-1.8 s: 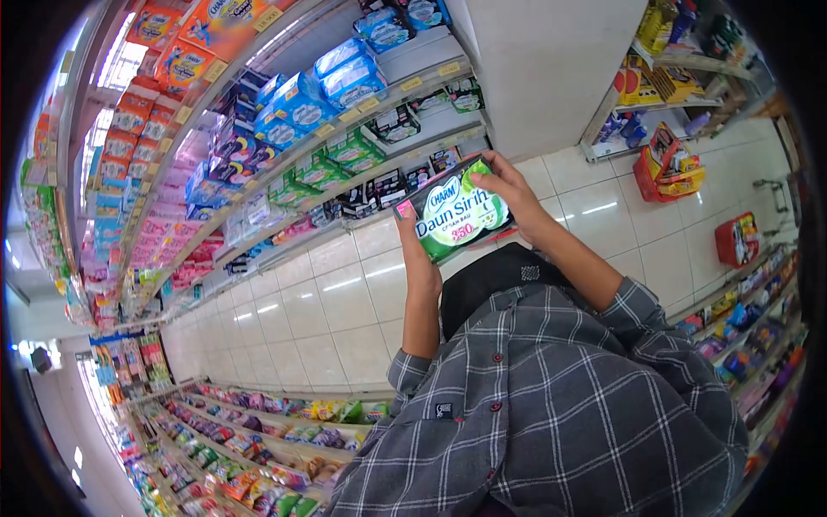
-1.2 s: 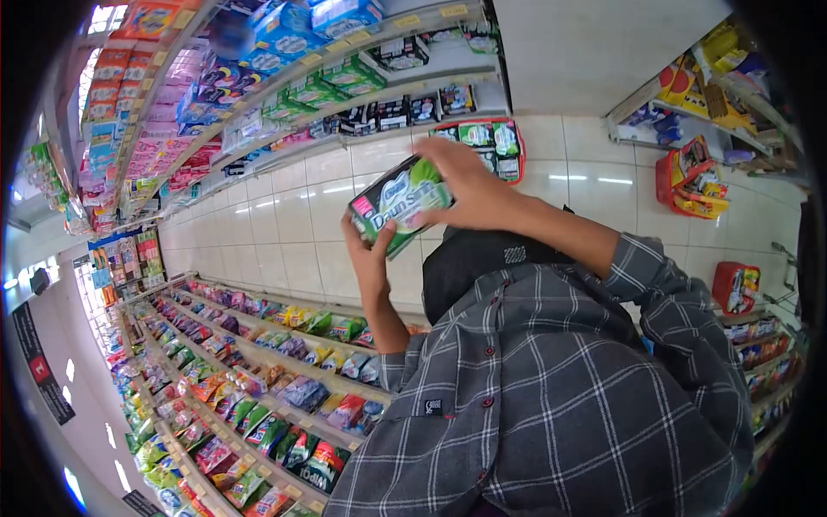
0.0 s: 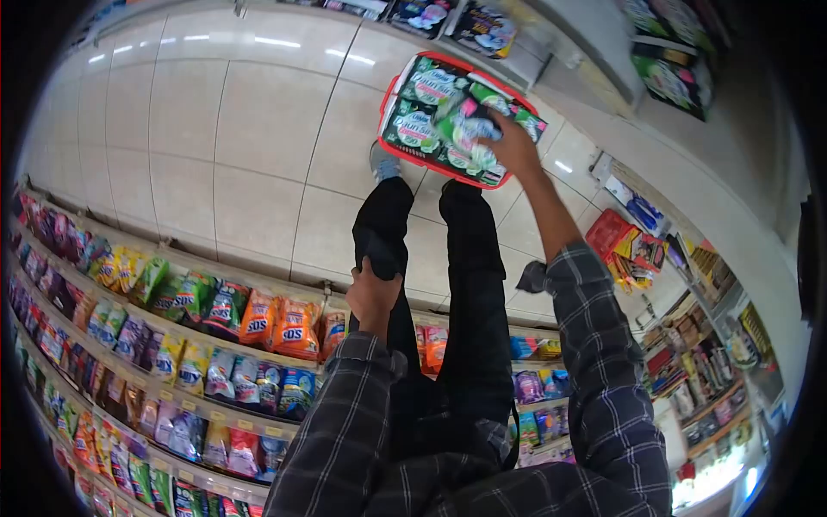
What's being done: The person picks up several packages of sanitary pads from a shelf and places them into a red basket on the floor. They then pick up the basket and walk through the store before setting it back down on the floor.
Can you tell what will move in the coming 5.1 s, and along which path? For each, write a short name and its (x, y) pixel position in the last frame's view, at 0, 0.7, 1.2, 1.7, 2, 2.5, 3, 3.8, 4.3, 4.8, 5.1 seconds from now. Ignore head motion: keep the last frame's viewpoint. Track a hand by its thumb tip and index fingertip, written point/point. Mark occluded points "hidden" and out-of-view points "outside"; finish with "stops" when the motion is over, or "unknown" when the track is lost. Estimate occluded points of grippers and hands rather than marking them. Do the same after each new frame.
green Charm Daun Sirih 350 pad pack: (468, 129) (426, 86) (426, 86) (439, 90) stops
green Charm Daun Sirih 350 pad pack: (672, 78) (672, 78) (672, 78) (672, 78) (666, 70) (669, 75) (618, 233) (571, 427) outside outside outside
left hand: (398, 279)/(365, 260) (401, 279)/(369, 266) (408, 282)/(376, 267) (413, 282)/(379, 269) (412, 283)/(379, 268) (408, 282)/(376, 266) (398, 272)/(363, 259) (395, 497)/(381, 431) outside outside outside
right hand: (475, 140)/(487, 108) (423, 115)/(430, 57) (430, 111)/(429, 60) (561, 65)/(604, 48) (655, 74)/(705, 68) (664, 96)/(711, 79) (606, 275)/(664, 260) (589, 448)/(591, 415) outside outside outside

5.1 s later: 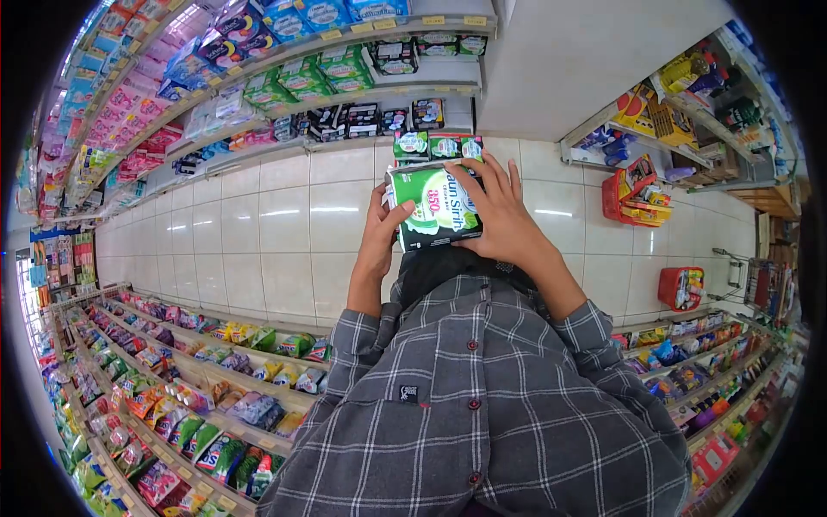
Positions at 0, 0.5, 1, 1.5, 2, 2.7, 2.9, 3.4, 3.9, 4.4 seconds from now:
green Charm Daun Sirih 350 pad pack: (435, 206) (451, 118) (586, 266) (456, 143) (444, 145) stops
left hand: (408, 202)/(396, 183) (306, 121)/(329, 113) (366, 294)/(367, 302) (455, 249)/(425, 256) (465, 243)/(437, 255) (453, 240)/(425, 252) (447, 238)/(420, 250) (440, 234)/(416, 246) stops
right hand: (462, 246)/(452, 165) (445, 131)/(457, 92) (567, 268)/(588, 252) (459, 153)/(449, 128) (443, 156)/(436, 131) (421, 156)/(410, 132) (422, 154)/(412, 133) (423, 153)/(414, 134) (428, 71)/(430, 56) (440, 44)/(443, 25)

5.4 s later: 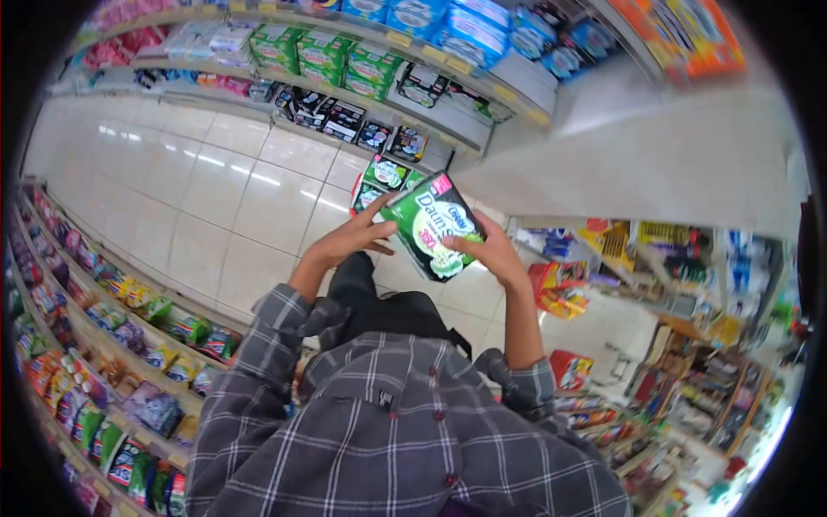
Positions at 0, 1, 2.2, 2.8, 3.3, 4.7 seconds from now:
green Charm Daun Sirih 350 pad pack: (434, 227) (415, 291) (500, 184) (470, 238) (444, 200) (445, 199)
left hand: (395, 223)/(398, 201) (388, 311)/(377, 266) (493, 159)/(484, 134) (374, 236)/(361, 238) (392, 181)/(380, 161) (358, 188)/(343, 183)
right hand: (445, 242)/(454, 221) (440, 319)/(471, 289) (523, 202)/(523, 168) (471, 240)/(479, 241) (444, 204)/(452, 206) (437, 213)/(436, 211)

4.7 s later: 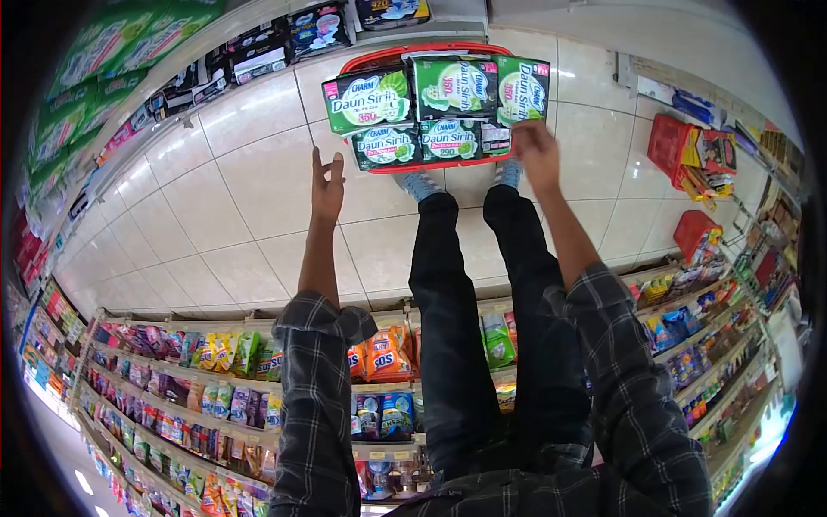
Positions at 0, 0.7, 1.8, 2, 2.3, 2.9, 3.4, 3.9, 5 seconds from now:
green Charm Daun Sirih 350 pad pack: hidden hidden outside outside (489, 390) outside outside outside outside
left hand: (339, 156)/(314, 149) (331, 195)/(316, 180) (341, 235)/(339, 224) (347, 259)/(341, 238) (468, 405)/(414, 349) outside outside outside outside
right hand: (516, 132)/(514, 128) outside unknown

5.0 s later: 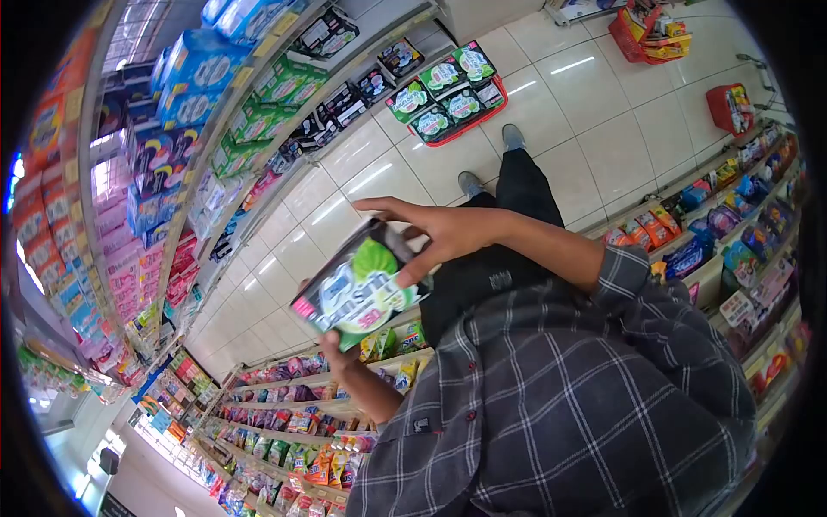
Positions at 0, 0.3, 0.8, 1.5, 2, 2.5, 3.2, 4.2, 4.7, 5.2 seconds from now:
green Charm Daun Sirih 350 pad pack: (360, 286) (495, 128) (495, 92) stops
dark green Charm Daun Sirih 290 pad pack: (324, 36) (324, 36) (324, 36) (324, 36) (324, 36) (324, 36) (333, 39) (456, 187) (522, 168) (541, 190)
left hand: (323, 333)/(324, 289) (463, 199)/(449, 201) (555, 234)/(516, 233) (555, 236)/(516, 237) (546, 225)/(504, 224) (530, 212)/(497, 210) (518, 218)/(489, 216) (435, 200)/(426, 182) (515, 237)/(464, 181) (472, 291)/(435, 213)
right hand: (404, 287)/(362, 210) (502, 130)/(510, 99) (488, 99)/(500, 72) (482, 102)/(497, 70) (500, 81)/(509, 87) (369, 54)/(364, 39) (339, 35)/(322, 34) (457, 171)/(453, 157) (569, 118)/(533, 104) (582, 179)/(530, 111)

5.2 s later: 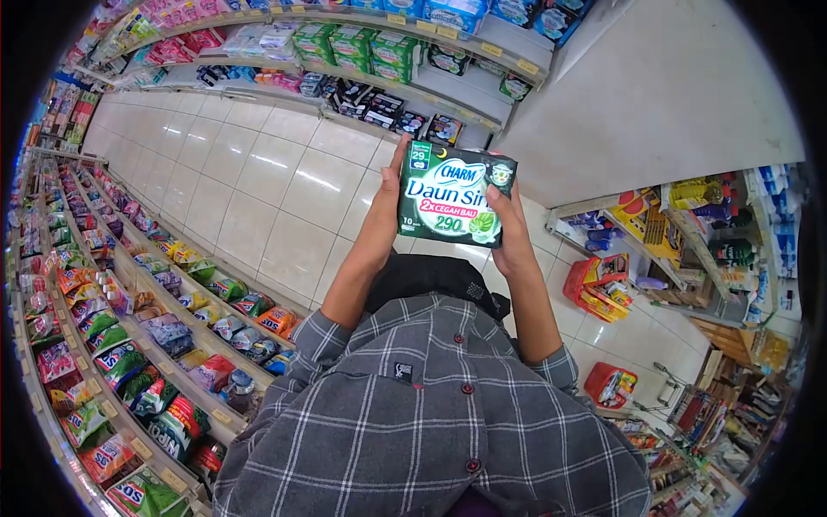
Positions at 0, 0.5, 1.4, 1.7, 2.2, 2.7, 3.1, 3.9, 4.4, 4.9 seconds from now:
dark green Charm Daun Sirih 290 pad pack: (455, 195) (417, 152) (411, 113) (396, 183) (400, 175) stops
dark green Charm Daun Sirih pad pack: hidden hidden hidden hidden hidden hidden (480, 40) (480, 40) (465, 23) (474, 43)
left hand: (389, 167)/(404, 141) (397, 161)/(384, 113) (347, 94)/(359, 103) (362, 261)/(349, 246) (371, 277)/(355, 259) (379, 276)/(360, 260) stops
right hand: (487, 188)/(490, 158) (444, 144)/(487, 125) (402, 140)/(430, 87) (395, 202)/(404, 163) (399, 187)/(400, 165) (403, 188)/(400, 167) (395, 183)/(403, 162) (465, 40)/(483, 36) (460, 25)/(475, 19) (469, 47)/(486, 45)

